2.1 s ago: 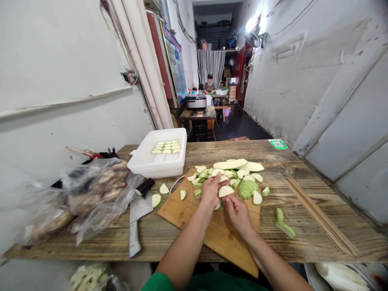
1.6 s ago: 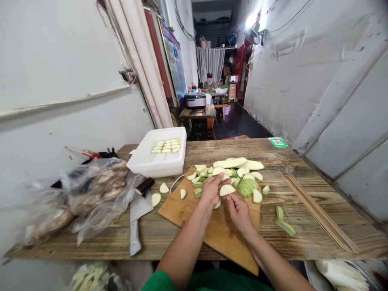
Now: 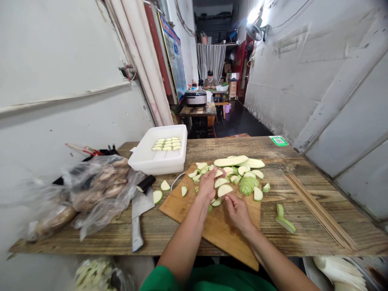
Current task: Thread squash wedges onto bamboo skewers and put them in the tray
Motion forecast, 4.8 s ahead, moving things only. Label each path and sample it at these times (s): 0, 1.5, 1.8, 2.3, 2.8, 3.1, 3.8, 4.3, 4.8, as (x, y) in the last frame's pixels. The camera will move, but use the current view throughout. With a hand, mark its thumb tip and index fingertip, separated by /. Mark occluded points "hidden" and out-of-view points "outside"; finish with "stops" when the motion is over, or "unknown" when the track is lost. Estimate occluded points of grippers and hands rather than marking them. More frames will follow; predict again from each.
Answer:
left hand: (219, 167)/(221, 171) (228, 171)/(231, 175) (229, 173)/(230, 176) (229, 174)/(230, 174) (223, 170)/(227, 170) (208, 189)/(207, 180) (215, 169)/(216, 170) (205, 192)/(207, 183) (204, 196)/(208, 189)
right hand: (226, 197)/(222, 202) (230, 193)/(226, 198) (230, 193)/(226, 197) (230, 193)/(226, 198) (231, 192)/(226, 196) (229, 192)/(226, 197) (225, 198)/(222, 203) (232, 191)/(227, 195) (231, 192)/(226, 197)

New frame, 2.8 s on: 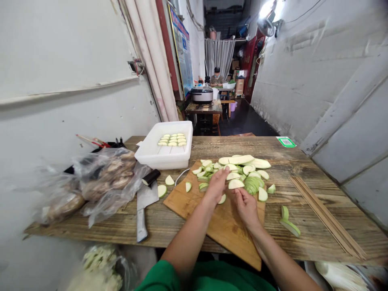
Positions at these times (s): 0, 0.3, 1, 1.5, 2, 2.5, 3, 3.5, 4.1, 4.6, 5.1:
bamboo skewer loaded with squash wedges: (234, 178) (232, 179) (226, 182) (234, 177) (233, 178) (223, 184) (219, 186) stops
left hand: (229, 168)/(232, 168) (213, 186)/(213, 177) (221, 167)/(222, 168) (210, 189)/(212, 180) (208, 192)/(213, 186) (211, 165)/(209, 167) (205, 163)/(206, 162) (203, 164)/(205, 163) (204, 164)/(207, 163) (206, 164)/(209, 163) (207, 164)/(210, 164)
right hand: (236, 190)/(231, 194) (234, 191)/(230, 195) (230, 196)/(226, 200) (237, 190)/(231, 193) (236, 191)/(230, 195) (229, 197)/(225, 202) (225, 199)/(222, 206) stops

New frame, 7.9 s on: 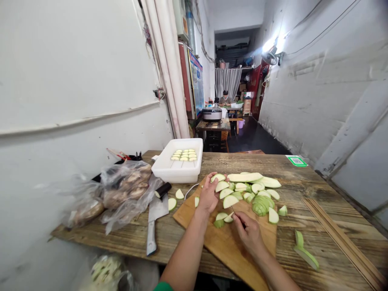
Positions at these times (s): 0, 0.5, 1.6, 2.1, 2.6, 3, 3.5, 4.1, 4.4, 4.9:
bamboo skewer loaded with squash wedges: (226, 194) (233, 191) (182, 149) (182, 154) (178, 154) stops
small squash wedge: (218, 178) (227, 174) (184, 143) (184, 149) hidden hidden hidden hidden hidden hidden
left hand: (217, 178)/(216, 172) (235, 194)/(234, 194) (182, 147)/(181, 146) (182, 152)/(181, 154) (181, 151)/(180, 150) (200, 177)/(201, 176) (198, 215)/(200, 209) (208, 203)/(209, 198) (211, 203)/(212, 199) (293, 226)/(291, 209)
right hand: (235, 217)/(232, 219) (239, 214)/(235, 210) unknown

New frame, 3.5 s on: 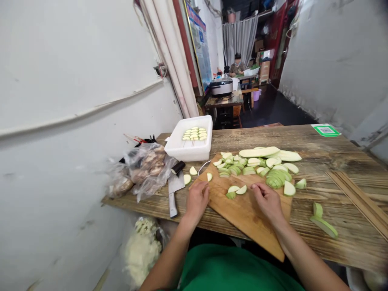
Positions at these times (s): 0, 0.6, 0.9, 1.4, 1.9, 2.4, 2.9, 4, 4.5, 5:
bamboo skewer: hidden hidden hidden (343, 205) (304, 203) (314, 190) hidden (283, 199) (271, 219) (265, 221)
long green squash scrap: (324, 226) (324, 226) (324, 226) (324, 226) (319, 219) hidden hidden hidden hidden hidden
left hand: (211, 189)/(213, 184) (220, 178)/(222, 173) (223, 179)/(224, 175) (313, 200)/(313, 183) (302, 189)/(304, 185) (295, 183)/(295, 180) (253, 189)/(255, 172) (245, 173)/(247, 172) (249, 171)/(254, 170) (247, 172)/(250, 173)
right hand: (254, 186)/(251, 188) (368, 201)/(375, 201) (369, 206)/(373, 213) (357, 206)/(354, 204) (313, 212)/(313, 203) (321, 201)/(324, 197) (268, 171)/(268, 169) (286, 203)/(276, 195) (269, 222)/(262, 209) (261, 219)/(254, 208)

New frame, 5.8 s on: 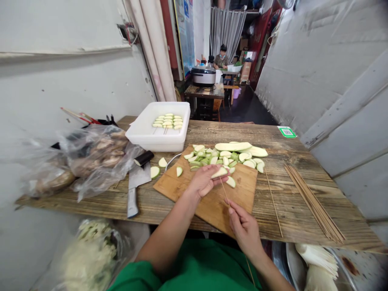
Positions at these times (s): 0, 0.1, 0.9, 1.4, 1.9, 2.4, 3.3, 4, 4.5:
bamboo skewer: (233, 213) (233, 212) (232, 213) (234, 214) (234, 215) (235, 217) (237, 223) (229, 211) (247, 215)
half-moon squash wedge: (219, 172) (220, 172) (225, 177) (230, 179) (230, 181) (233, 184) (235, 190) (221, 174) (247, 196)
left hand: (220, 166)/(224, 167) (221, 166)/(224, 167) (227, 170)/(228, 172) (230, 173)/(232, 174) (232, 176)/(233, 175) (235, 180)/(236, 179) (243, 190)/(243, 187) (221, 168)/(225, 168) (242, 187)/(247, 180)
right hand: (229, 211)/(225, 200) (229, 211)/(225, 200) (229, 208)/(222, 202) (230, 200)/(223, 200) (231, 203)/(222, 200) (232, 204)/(223, 202) (235, 201)/(228, 207) (229, 209)/(223, 211) (246, 206)/(240, 208)

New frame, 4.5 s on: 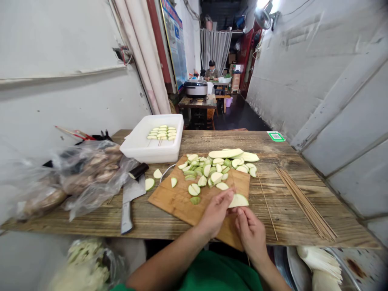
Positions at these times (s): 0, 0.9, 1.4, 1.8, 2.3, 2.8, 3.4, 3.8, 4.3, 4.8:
bamboo skewer: (240, 220) (244, 215) (243, 215) (233, 223) stops
half-moon squash wedge: (239, 200) (242, 203) (242, 204) (231, 213) stops
pale squash wedge: hidden hidden (219, 177) (210, 173) (209, 174) (210, 173) (211, 176) (214, 178) stops
left hand: (233, 192)/(238, 185) (218, 180)/(211, 173) (220, 181)/(222, 174) (214, 170)/(215, 168) (208, 170)/(211, 168) (209, 169)/(212, 168) (212, 170)/(214, 170) (215, 172)/(218, 172) stops
right hand: (239, 210)/(234, 214) (242, 211)/(237, 212) (242, 212)/(236, 213) (233, 223)/(227, 226) (228, 224)/(223, 230) stops

